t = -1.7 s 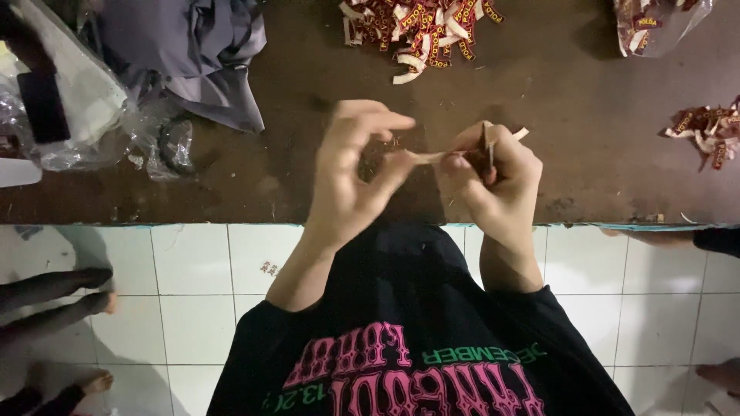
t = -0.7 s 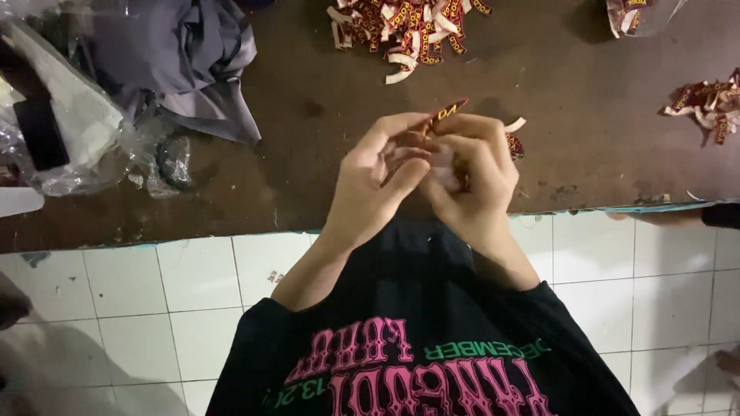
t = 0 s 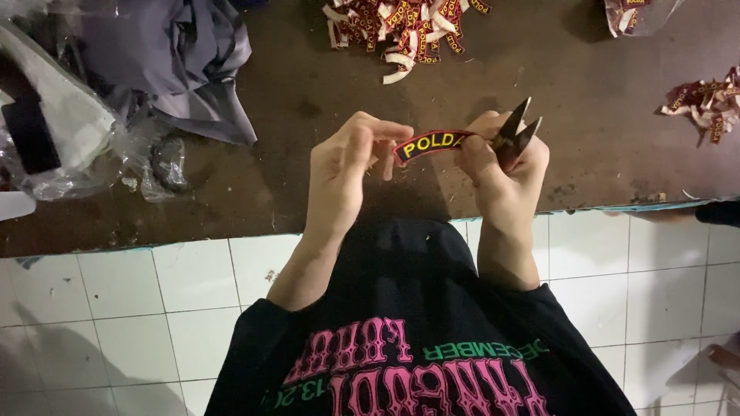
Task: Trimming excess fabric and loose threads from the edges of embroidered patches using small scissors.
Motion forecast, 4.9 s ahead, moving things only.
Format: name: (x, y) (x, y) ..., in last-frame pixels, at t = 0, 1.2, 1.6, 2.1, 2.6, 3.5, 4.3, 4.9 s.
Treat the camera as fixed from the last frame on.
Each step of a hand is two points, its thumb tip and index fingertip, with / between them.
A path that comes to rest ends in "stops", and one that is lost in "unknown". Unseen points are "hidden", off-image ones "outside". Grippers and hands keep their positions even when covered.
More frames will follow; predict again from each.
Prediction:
small thread snips: (512, 139) (475, 93) (462, 90) (460, 110) (475, 132) (468, 144) (465, 200) (450, 171)
curved POLDA embroidered patch: hidden hidden hidden (429, 107) (412, 147) (414, 136) (451, 140) (451, 142)
left hand: (366, 134)/(408, 136) (380, 173)/(390, 171) (375, 185)/(383, 184) (397, 160)/(397, 147) (404, 135)/(413, 139) (424, 151)/(416, 143) (414, 143)/(418, 146) (418, 152)/(420, 145)
right hand: (463, 143)/(458, 151) (468, 101)/(476, 99) (454, 98)/(468, 94) (430, 124)/(438, 125) (458, 134)/(443, 147) (427, 152)/(432, 142) (445, 198)/(463, 194) (432, 175)/(455, 159)

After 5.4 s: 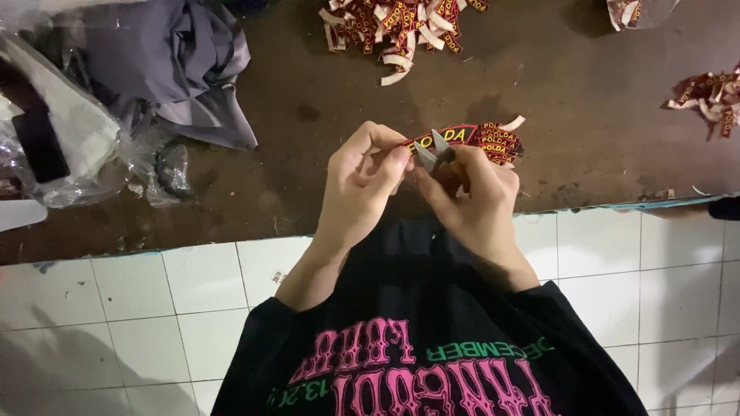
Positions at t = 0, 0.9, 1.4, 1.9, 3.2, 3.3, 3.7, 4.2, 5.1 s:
small thread snips: (439, 162) (438, 164) (488, 142) (445, 172) (446, 167) (445, 164) (432, 157) (486, 132) (450, 156)
curved POLDA embroidered patch: (439, 138) (435, 136) (432, 149) (430, 145) (425, 138) (424, 138) (417, 140) (422, 140) (420, 132)
left hand: (408, 155)/(412, 150) (393, 148)/(406, 144) (405, 155)/(414, 151) (401, 144)/(411, 142) (403, 147)/(409, 140) (398, 148)/(406, 142) (395, 150)/(405, 143) (397, 153)/(406, 144) (413, 147)/(415, 139)
right hand: (421, 169)/(445, 159) (422, 178)/(440, 160) (453, 151)/(456, 147) (425, 177)/(451, 167) (427, 170)/(452, 160) (423, 171)/(447, 160) (421, 169)/(433, 148) (497, 151)/(457, 136) (436, 138)/(430, 147)

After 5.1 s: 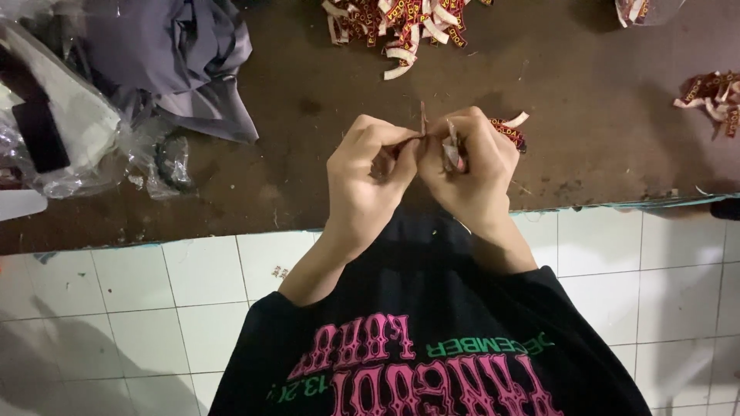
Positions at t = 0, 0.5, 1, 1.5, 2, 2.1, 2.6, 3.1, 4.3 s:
small thread snips: (453, 150) (422, 163) (491, 125) (466, 174) (429, 163) (430, 163) (422, 162) (425, 160) (418, 150)
curved POLDA embroidered patch: (423, 125) (401, 109) (425, 140) (421, 144) (416, 126) (415, 125) (417, 133) (415, 121) (412, 116)
left hand: (416, 140)/(418, 132) (379, 114)/(387, 107) (402, 152)/(414, 142) (389, 137)/(396, 129) (385, 143)/(396, 128) (384, 144)/(396, 127) (387, 148)/(392, 140) (390, 148)/(395, 138) (381, 140)/(393, 138)
right hand: (439, 131)/(434, 140) (400, 178)/(421, 158) (449, 131)/(446, 138) (443, 173)/(471, 156) (415, 170)/(438, 156) (417, 168)/(438, 154) (403, 167)/(428, 155) (408, 164)/(430, 151) (410, 163)/(419, 138)

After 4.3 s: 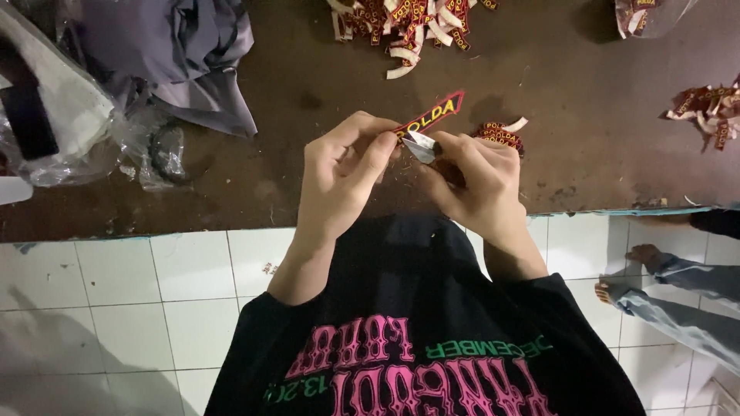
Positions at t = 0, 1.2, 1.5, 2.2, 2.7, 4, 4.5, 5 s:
small thread snips: (428, 151) (447, 166) (436, 149) (433, 156) (433, 152) (419, 148) (422, 148) (425, 148)
curved POLDA embroidered patch: (427, 118) (408, 126) stops
right hand: (418, 164)/(429, 139) (424, 174)/(458, 148) (418, 160)/(444, 140) (417, 159)/(440, 145) (413, 167)/(442, 136) (410, 158)/(414, 141) (413, 161)/(423, 140) (415, 162)/(428, 143)

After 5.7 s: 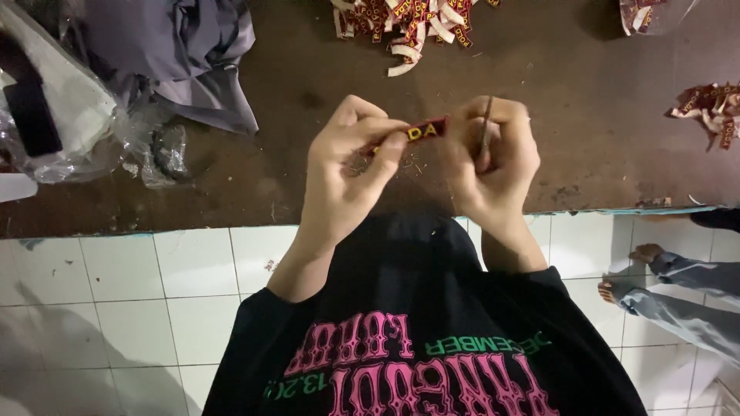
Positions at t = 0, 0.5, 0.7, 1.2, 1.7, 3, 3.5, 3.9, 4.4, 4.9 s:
small thread snips: (484, 133) (440, 143) (438, 145) (443, 150) (429, 144) (476, 135) (439, 150) (450, 145) (451, 172) (461, 182)
curved POLDA embroidered patch: (409, 134) (402, 124) (399, 127) (395, 125) (402, 127) (416, 136) (399, 126) (403, 129) (420, 127) (405, 119)
left hand: (404, 139)/(416, 134) (398, 133)/(410, 117) (397, 135)/(406, 124) (392, 135)/(404, 131) (397, 137)/(407, 129) (410, 148)/(412, 132) (392, 136)/(394, 130) (397, 140)/(401, 133) (412, 144)/(414, 140) (396, 125)/(401, 122)
right hand: (452, 130)/(459, 117) (424, 156)/(451, 140) (420, 159)/(446, 139) (429, 157)/(436, 137) (419, 159)/(434, 136) (435, 162)/(450, 124) (423, 167)/(445, 142) (436, 156)/(448, 134) (435, 141)/(425, 134) (447, 174)/(451, 180)

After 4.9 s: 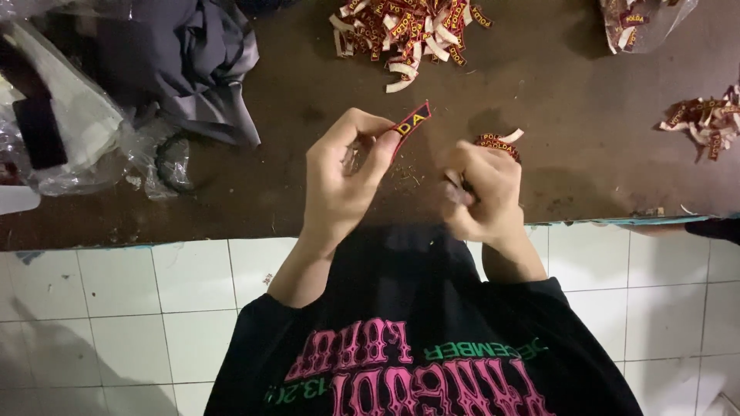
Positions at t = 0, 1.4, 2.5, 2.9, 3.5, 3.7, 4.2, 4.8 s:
small thread snips: (458, 188) (493, 136) (497, 142) (482, 149) (442, 156) (444, 155) (483, 152) (455, 160)
curved POLDA embroidered patch: (404, 127) (414, 146) (425, 141) (426, 150) (421, 152) (422, 157) (424, 153) (413, 145)
left hand: (396, 133)/(400, 130) (376, 126)/(393, 136) (429, 151)/(433, 142) (424, 147)/(430, 140) (420, 153)/(426, 147) (420, 155)/(423, 146) (411, 151)/(411, 137) (421, 152)/(426, 139)
right hand: (444, 181)/(448, 187) (431, 148)/(443, 149) (451, 143)/(455, 153) (445, 147)/(444, 158) (435, 171)/(444, 162) (445, 163)/(445, 166) (452, 170)/(460, 152) (440, 175)/(453, 161)

